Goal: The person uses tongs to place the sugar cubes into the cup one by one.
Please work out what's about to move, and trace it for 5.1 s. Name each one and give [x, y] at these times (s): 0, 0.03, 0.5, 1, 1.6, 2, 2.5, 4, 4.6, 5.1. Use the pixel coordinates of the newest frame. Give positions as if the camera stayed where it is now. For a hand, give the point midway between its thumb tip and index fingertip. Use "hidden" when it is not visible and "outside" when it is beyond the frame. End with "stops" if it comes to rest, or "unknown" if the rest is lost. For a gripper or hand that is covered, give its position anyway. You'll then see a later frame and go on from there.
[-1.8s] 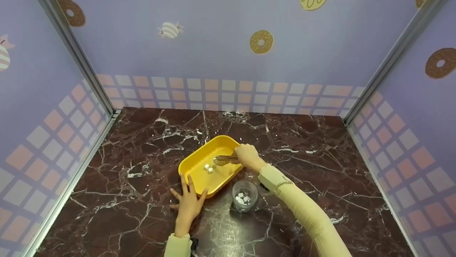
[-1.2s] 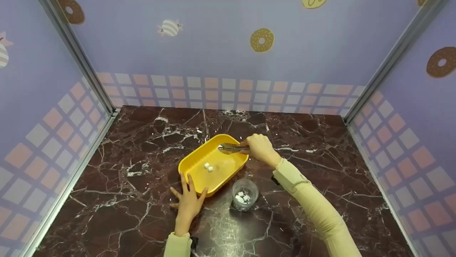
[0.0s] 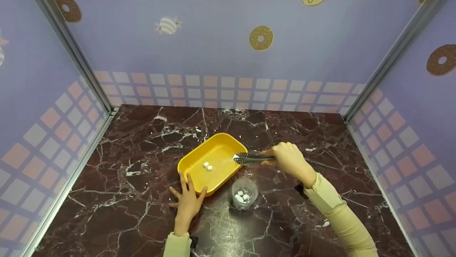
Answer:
metal tongs: [254, 158] [255, 160] [257, 173] [260, 184] [261, 184] [261, 181] [261, 176] [243, 148] [231, 145] [225, 148]
white sugar cube: [236, 157] [236, 159] [238, 174] [241, 185] [241, 193] stops
right hand: [258, 157] [258, 158] [261, 172] [263, 181] [264, 181] [264, 178] [265, 173] [245, 147] [232, 144] [225, 146]

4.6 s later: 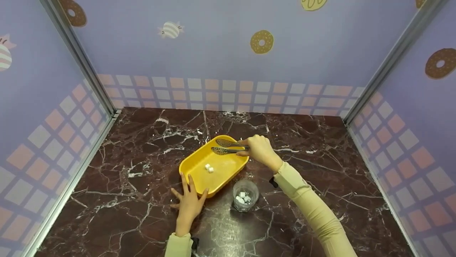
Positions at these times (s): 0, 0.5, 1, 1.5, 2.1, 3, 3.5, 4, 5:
metal tongs: [232, 147] [226, 149] [223, 156] [222, 164] [223, 167] [226, 164] [228, 160] [235, 152] [256, 174]
white sugar cube: [211, 170] [211, 170] [211, 170] [211, 170] [211, 169] [212, 166] [214, 161] [219, 153] [235, 174]
right hand: [233, 146] [226, 148] [225, 155] [226, 162] [227, 164] [229, 162] [233, 158] [238, 151] [260, 172]

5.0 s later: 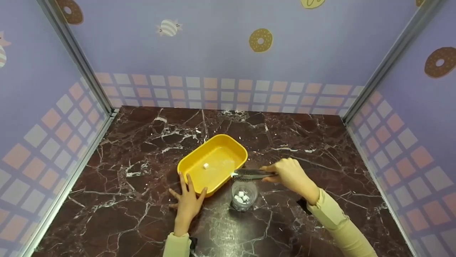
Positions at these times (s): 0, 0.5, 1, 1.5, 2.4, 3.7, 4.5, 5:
metal tongs: [254, 173] [260, 186] [261, 186] [261, 184] [260, 169] [229, 147] [217, 152] [215, 159]
white sugar cube: [234, 174] [240, 187] [241, 193] [241, 193] [241, 193] [241, 193] [241, 193] hidden
right hand: [258, 171] [264, 184] [264, 183] [265, 182] [262, 169] [230, 145] [219, 150] [219, 157]

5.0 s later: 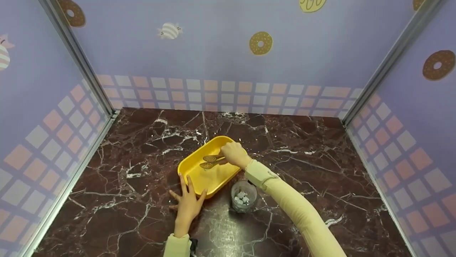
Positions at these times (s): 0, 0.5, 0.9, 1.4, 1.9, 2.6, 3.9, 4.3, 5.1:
metal tongs: [215, 161] [215, 163] [215, 163] [217, 161] [222, 156] [234, 148] [262, 183] [263, 189] [264, 187]
white sugar cube: [206, 168] [206, 166] [206, 165] [206, 163] [208, 157] [216, 149] [242, 184] [242, 191] [241, 194]
right hand: [219, 158] [221, 160] [221, 160] [223, 158] [226, 154] [236, 146] [266, 180] [265, 186] [268, 185]

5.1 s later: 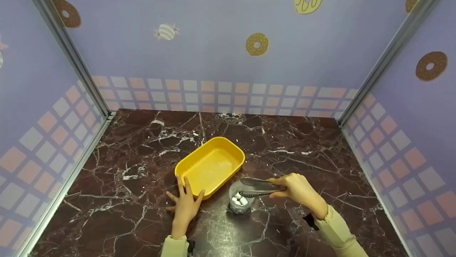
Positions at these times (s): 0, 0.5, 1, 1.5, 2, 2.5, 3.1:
metal tongs: [261, 187] [265, 176] [273, 160] [267, 153] [258, 152] [258, 151] hidden
right hand: [265, 185] [271, 177] [277, 161] [271, 150] [261, 149] [260, 149] unknown

